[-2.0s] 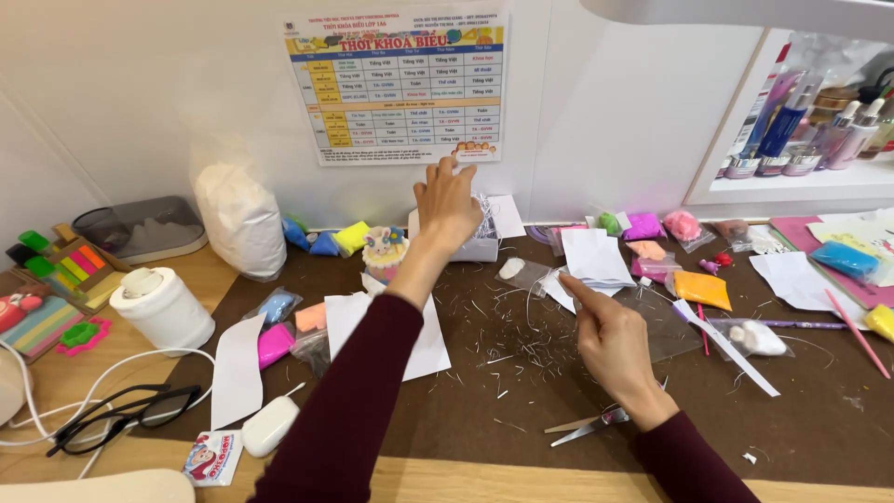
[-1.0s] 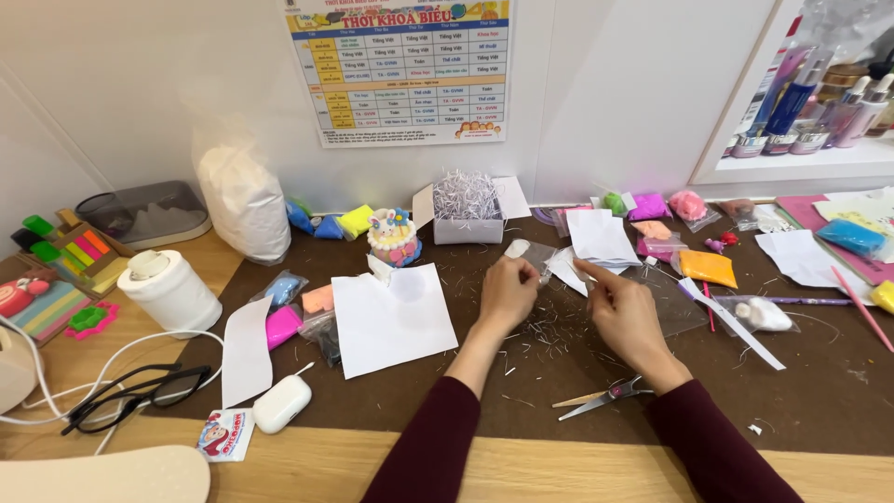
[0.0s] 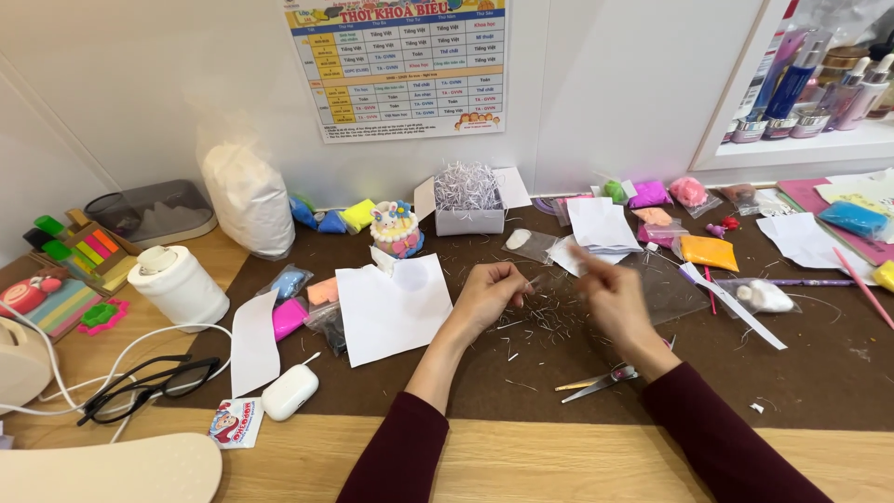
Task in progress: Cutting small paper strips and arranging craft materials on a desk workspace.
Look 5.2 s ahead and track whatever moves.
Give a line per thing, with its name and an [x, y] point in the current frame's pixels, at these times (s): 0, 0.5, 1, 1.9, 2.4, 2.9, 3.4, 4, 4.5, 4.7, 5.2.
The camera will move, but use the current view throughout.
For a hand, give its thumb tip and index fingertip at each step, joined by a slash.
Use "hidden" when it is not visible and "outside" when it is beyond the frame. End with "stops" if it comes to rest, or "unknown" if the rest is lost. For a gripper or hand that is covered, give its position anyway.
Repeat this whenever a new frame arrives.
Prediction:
yellow-handled craft tool with white tip: [578, 304] [572, 308] [559, 289] [558, 289] [558, 291] [559, 293] [566, 300] [574, 308] [596, 286] [606, 282] [607, 287]
left hand: [526, 285]/[530, 291] [530, 277]/[535, 282] [514, 284]/[513, 290] [526, 281]/[537, 282] [528, 284]/[533, 287] [524, 279]/[530, 282] [528, 287]/[534, 289] [538, 280]/[539, 274] [495, 158]/[501, 148] [519, 265]/[515, 246] [550, 313]/[545, 314]
right hand: [583, 282]/[563, 248] [553, 290]/[537, 263] [565, 294]/[547, 267] [559, 288]/[538, 271] [569, 288]/[538, 278] [560, 293]/[538, 268] [589, 275]/[567, 247] [562, 285]/[547, 261] [590, 266]/[577, 249] [601, 261]/[589, 246] [598, 261]/[587, 248]

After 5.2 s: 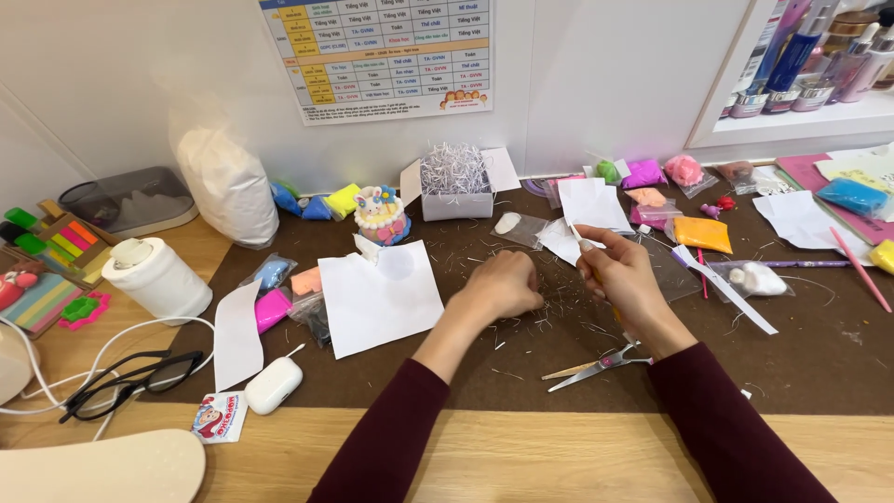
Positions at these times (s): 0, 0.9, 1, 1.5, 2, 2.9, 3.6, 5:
yellow-handled craft tool with white tip: [595, 272] [588, 277] [590, 281] [563, 291] [579, 271] [565, 277] [571, 292] hidden
thin white paper strip: hidden hidden [507, 288] [511, 263] hidden hidden hidden hidden
left hand: [537, 301]/[532, 301] [508, 303]/[501, 300] [511, 288]/[502, 285] [505, 270]/[503, 269] [464, 171]/[463, 173] [517, 256]/[522, 259] [528, 251]/[533, 257] [525, 257]/[529, 264]
right hand: [586, 247]/[575, 232] [578, 252]/[568, 236] [574, 255]/[566, 238] [548, 281]/[532, 268] [576, 263]/[566, 247] [562, 275]/[550, 261] [555, 268]/[536, 240] [610, 244]/[595, 215]

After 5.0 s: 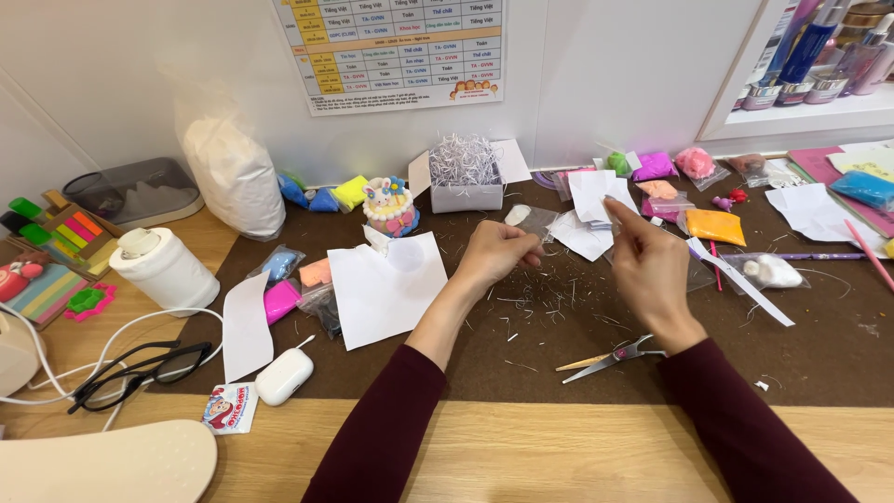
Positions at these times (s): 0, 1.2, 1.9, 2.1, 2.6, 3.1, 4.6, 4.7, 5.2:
yellow-handled craft tool with white tip: hidden hidden hidden [582, 287] [591, 277] [567, 263] hidden hidden [579, 293]
thin white paper strip: hidden hidden [505, 244] [534, 241] [547, 244] [548, 245] hidden hidden hidden
left hand: [537, 248]/[541, 256] [483, 155]/[498, 128] [494, 250]/[494, 254] [528, 247]/[529, 247] [540, 253]/[543, 255] [544, 250]/[548, 256] [508, 307]/[508, 302] [511, 300]/[509, 300] [534, 266]/[535, 257]
right hand: [624, 235]/[609, 205] [607, 252]/[583, 224] [585, 259]/[568, 238] [563, 266]/[547, 246] [574, 255]/[555, 233] [571, 268]/[554, 245] [613, 241]/[594, 212] [611, 241]/[592, 214] [558, 267]/[537, 249]

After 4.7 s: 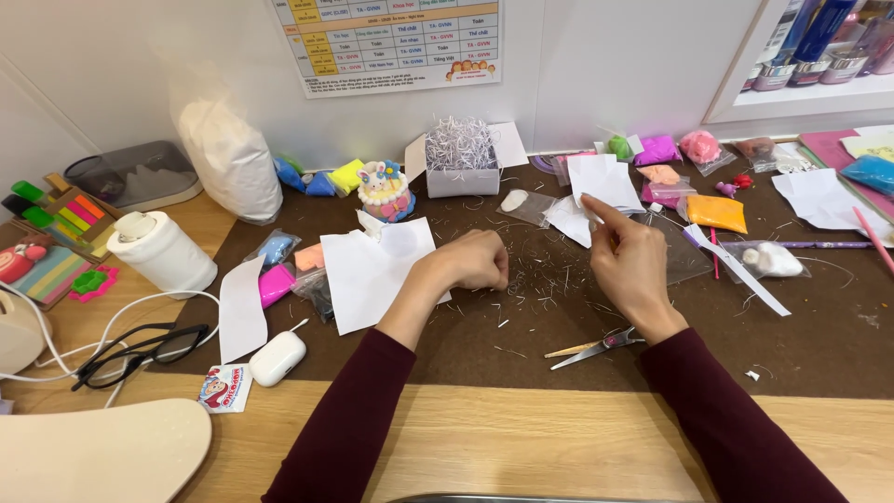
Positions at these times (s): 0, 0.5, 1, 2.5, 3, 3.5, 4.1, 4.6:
yellow-handled craft tool with white tip: hidden [569, 279] [569, 281] [572, 269] [572, 274] [556, 258] hidden hidden
left hand: [502, 286]/[500, 286] [524, 252]/[526, 243] [522, 255]/[525, 229] [529, 233]/[536, 235] [524, 233]/[530, 237] [527, 236]/[526, 244] [474, 122]/[472, 128] [480, 136]/[479, 127]
right hand: [603, 228]/[585, 200] [547, 254]/[528, 235] [547, 259]/[528, 236] [552, 250]/[538, 221] [551, 256]/[534, 226] [552, 256]/[533, 230] [589, 245]/[559, 206] [612, 237]/[586, 196]

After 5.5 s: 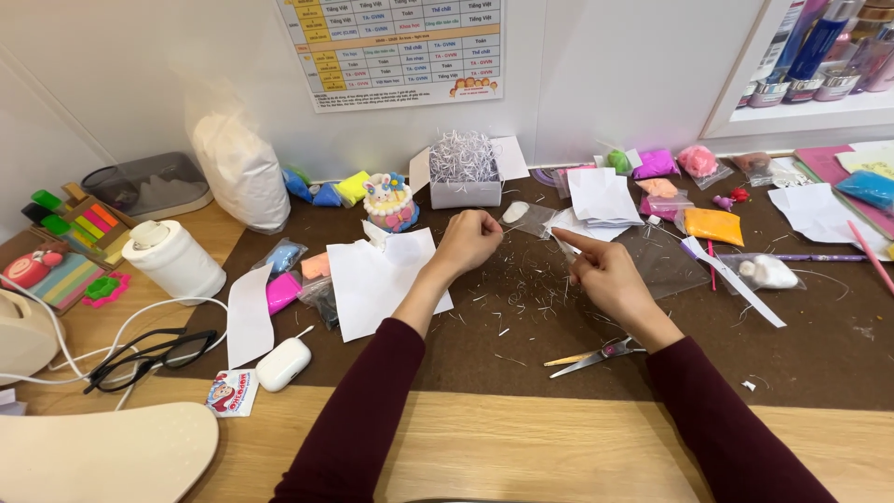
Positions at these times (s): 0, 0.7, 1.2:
thin white paper strip: [508, 229] [540, 250] [540, 245]
left hand: [496, 237]/[499, 238] [536, 254]/[535, 254] [536, 250]/[535, 257]
right hand: [576, 262]/[556, 235] [557, 265]/[544, 247] [562, 264]/[540, 238]

